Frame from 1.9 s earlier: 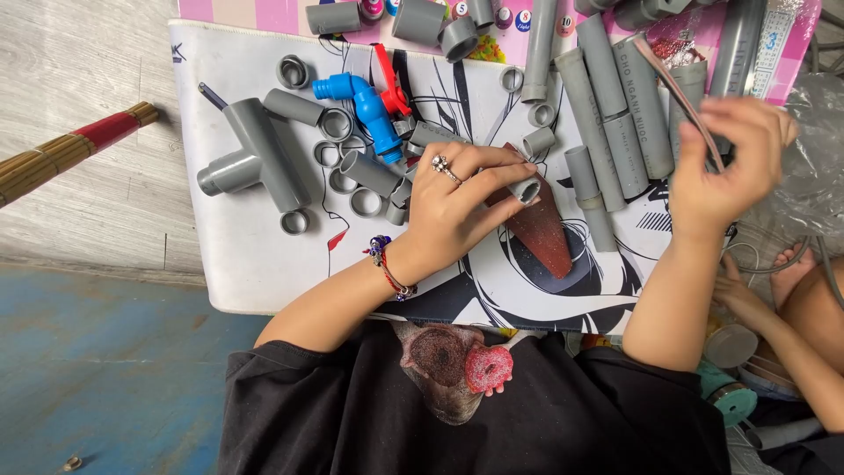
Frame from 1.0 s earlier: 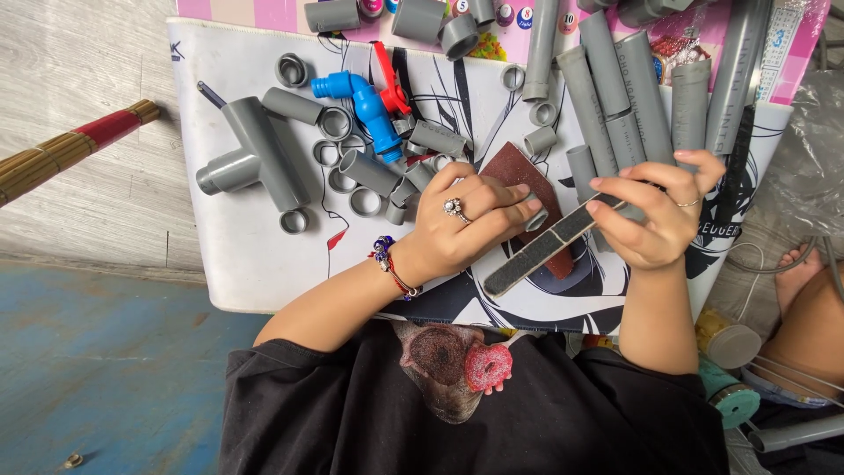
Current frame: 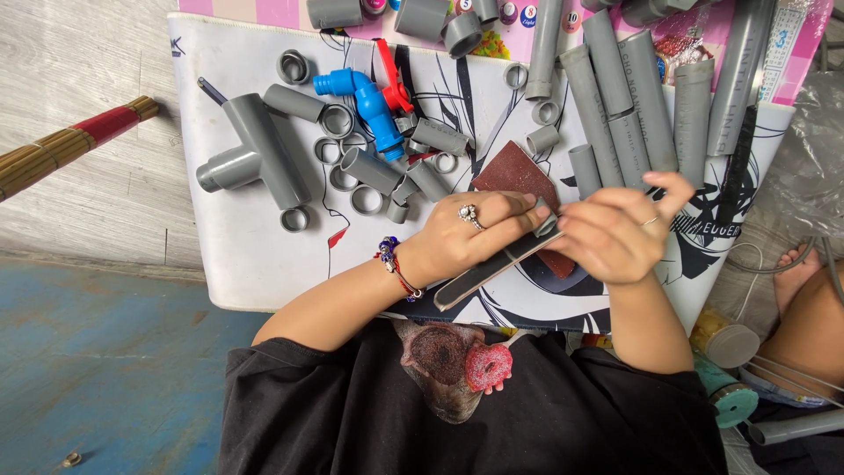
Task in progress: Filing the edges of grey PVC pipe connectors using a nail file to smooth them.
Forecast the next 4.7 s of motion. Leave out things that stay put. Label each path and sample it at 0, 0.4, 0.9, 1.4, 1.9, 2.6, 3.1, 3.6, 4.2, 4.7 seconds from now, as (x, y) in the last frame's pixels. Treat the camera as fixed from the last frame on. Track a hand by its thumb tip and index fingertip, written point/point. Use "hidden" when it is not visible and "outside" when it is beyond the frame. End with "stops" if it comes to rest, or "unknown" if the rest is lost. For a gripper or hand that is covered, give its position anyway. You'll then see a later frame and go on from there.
black nail file: (543, 236) (563, 226) (661, 205) (711, 163) (637, 227) (614, 226) (679, 230) (675, 238) (686, 205) (675, 190)
left hand: (530, 224)/(538, 212) (532, 222)/(539, 213) (528, 215)/(531, 205) (531, 213)/(536, 204) (539, 221)/(544, 215) (536, 218)/(537, 219) (540, 213)/(535, 208) (534, 208)/(549, 191) (541, 220)/(556, 189) (542, 236)/(533, 216)
right hand: (545, 242)/(556, 223) (563, 240)/(571, 213) (609, 201)/(632, 189) (668, 195)/(639, 196) (568, 250)/(570, 239) (543, 238)/(553, 228) (596, 236)/(603, 223) (590, 227)/(591, 218) (616, 218)/(631, 206) (611, 216)/(625, 197)

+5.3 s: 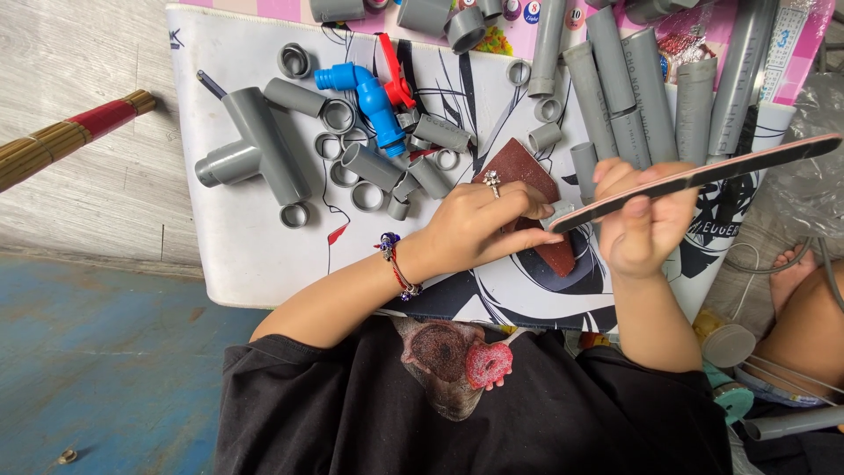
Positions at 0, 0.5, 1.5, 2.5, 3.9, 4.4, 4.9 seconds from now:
black nail file: (692, 178) (740, 156) (659, 197) (701, 198) (626, 245) (627, 234) (637, 230)
left hand: (551, 243)/(533, 217) (549, 235)/(522, 209) (541, 221)/(542, 202) (553, 241)/(548, 214) (552, 231)/(570, 200) (554, 226)/(563, 194) (553, 221)/(556, 203)
right hand: (635, 200)/(647, 184) (691, 158)/(692, 154) (596, 213)/(616, 196) (637, 209)/(660, 189) (597, 252)/(580, 246) (595, 236)/(580, 235) (604, 227)/(593, 234)

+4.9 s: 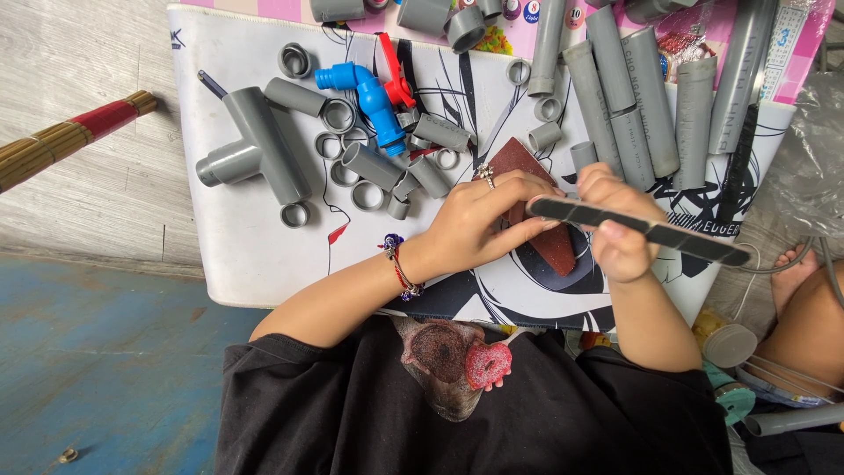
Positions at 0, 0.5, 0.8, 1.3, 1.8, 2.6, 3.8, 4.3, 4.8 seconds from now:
black nail file: (638, 230) (615, 239) (613, 240) (634, 234) (635, 233) (620, 236) (630, 236) (614, 241) (647, 230)
left hand: (554, 220)/(557, 202) (549, 224)/(554, 206) (550, 222)/(549, 208) (554, 222)/(541, 213) stops
right hand: (605, 226)/(594, 233) (576, 234)/(569, 241) (572, 236)/(566, 240) (599, 230)/(585, 237) (600, 227)/(587, 236) (587, 234)/(576, 241) (591, 233)/(582, 240) (578, 238)/(568, 246) (614, 227)/(600, 236)

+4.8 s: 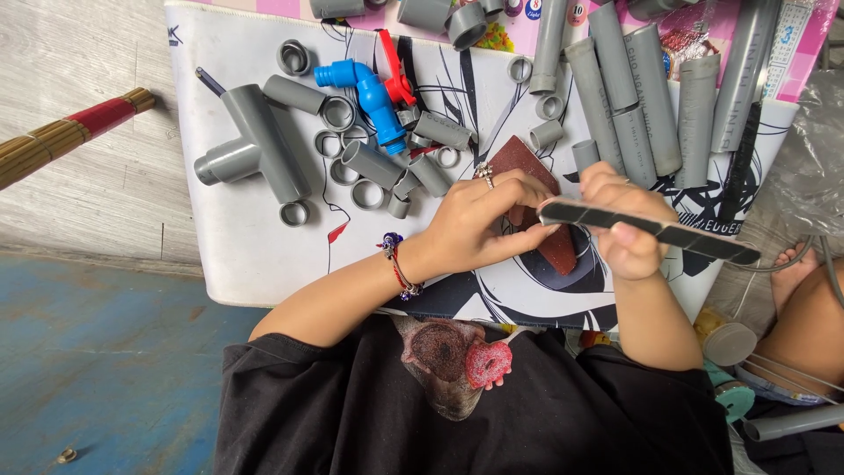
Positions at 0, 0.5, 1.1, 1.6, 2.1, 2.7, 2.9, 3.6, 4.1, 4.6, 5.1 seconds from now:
black nail file: (649, 230) (617, 235) (643, 229) (632, 235) (651, 232) (643, 229) (659, 213) (643, 215) (630, 214) (639, 215) (674, 184)
short grey PVC connector: (560, 210) (560, 209) (564, 208) (567, 216) (564, 214) (563, 214) (568, 214) (563, 212) (560, 204) (563, 211) (552, 227)
left hand: (553, 225)/(541, 212) (552, 225)/(542, 211) (554, 227)/(544, 215) (559, 237)/(551, 218) (555, 226)/(554, 219) (552, 230)/(556, 202) (554, 225)/(561, 204) (550, 223)/(556, 205) (546, 217)/(549, 199) (551, 224)/(563, 195) (552, 231)/(560, 207)
right hand: (615, 226)/(601, 235) (582, 237)/(573, 243) (601, 233)/(593, 235) (586, 242)/(585, 243) (608, 243)/(600, 239) (619, 235)/(601, 241) (624, 216)/(616, 227) (603, 222)/(604, 218) (582, 223)/(583, 216) (595, 247)/(587, 227) (617, 218)/(628, 195)

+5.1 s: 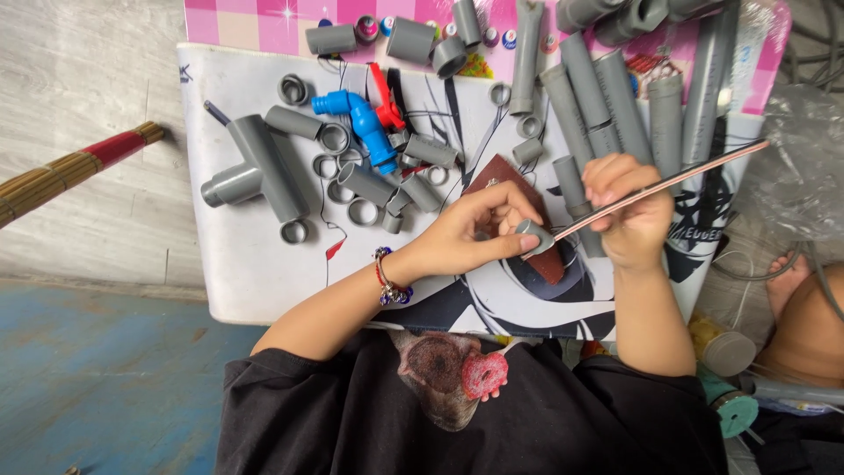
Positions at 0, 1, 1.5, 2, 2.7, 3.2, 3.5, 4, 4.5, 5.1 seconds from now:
black nail file: (641, 194) (582, 211) (594, 198) (596, 206) (591, 205) (569, 218) (573, 217) (604, 199) (577, 221) (587, 207)
short grey PVC connector: (534, 237) (527, 231) (529, 236) (532, 240) (531, 236) (528, 228) stops
left hand: (534, 241)/(540, 219) (530, 245)/(532, 222) (532, 249)/(533, 226) (533, 255)/(534, 232) (532, 247)/(532, 226) (531, 236)/(530, 214) (529, 231)/(531, 213) (535, 240)/(534, 220) (528, 230)/(520, 210) (532, 238)/(523, 221)
right hand: (592, 227)/(602, 206) (555, 236)/(548, 220) (579, 217)/(571, 191) (588, 215)/(578, 204) (589, 214)/(573, 203) (563, 229)/(556, 210) (563, 229)/(554, 212) (601, 212)/(583, 197) (550, 239)/(552, 215) (566, 222)/(560, 203)

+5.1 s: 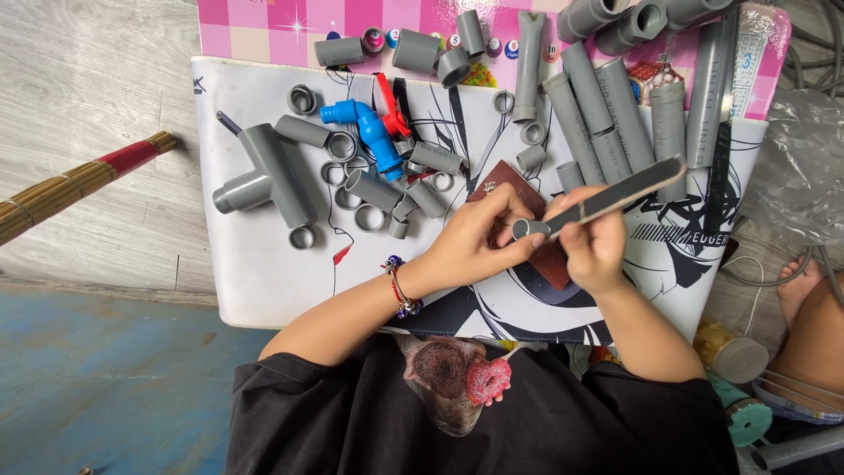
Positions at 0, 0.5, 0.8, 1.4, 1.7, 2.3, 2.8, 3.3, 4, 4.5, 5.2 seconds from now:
black nail file: (591, 208) (670, 197) (622, 226) (574, 235) (561, 238) (612, 227) (571, 226) (565, 232) (569, 232) (562, 227) (559, 220)
short grey PVC connector: (529, 230) (509, 215) (509, 217) (522, 235) (519, 233) (515, 226) (529, 236) stops
left hand: (536, 240)/(527, 222) (510, 196)/(516, 207) (511, 193)/(529, 206) (530, 215)/(535, 219) (529, 210)/(529, 218) (517, 192)/(519, 216) (533, 218)/(533, 225) stops
right hand: (570, 223)/(564, 206) (683, 199)/(661, 187) (638, 241)/(607, 226) (550, 244)/(557, 238) (531, 249)/(543, 241) (626, 234)/(612, 221) (528, 245)/(555, 242) (530, 240)/(547, 245) (531, 241)/(546, 246) (530, 241)/(536, 244) (534, 234)/(541, 232)

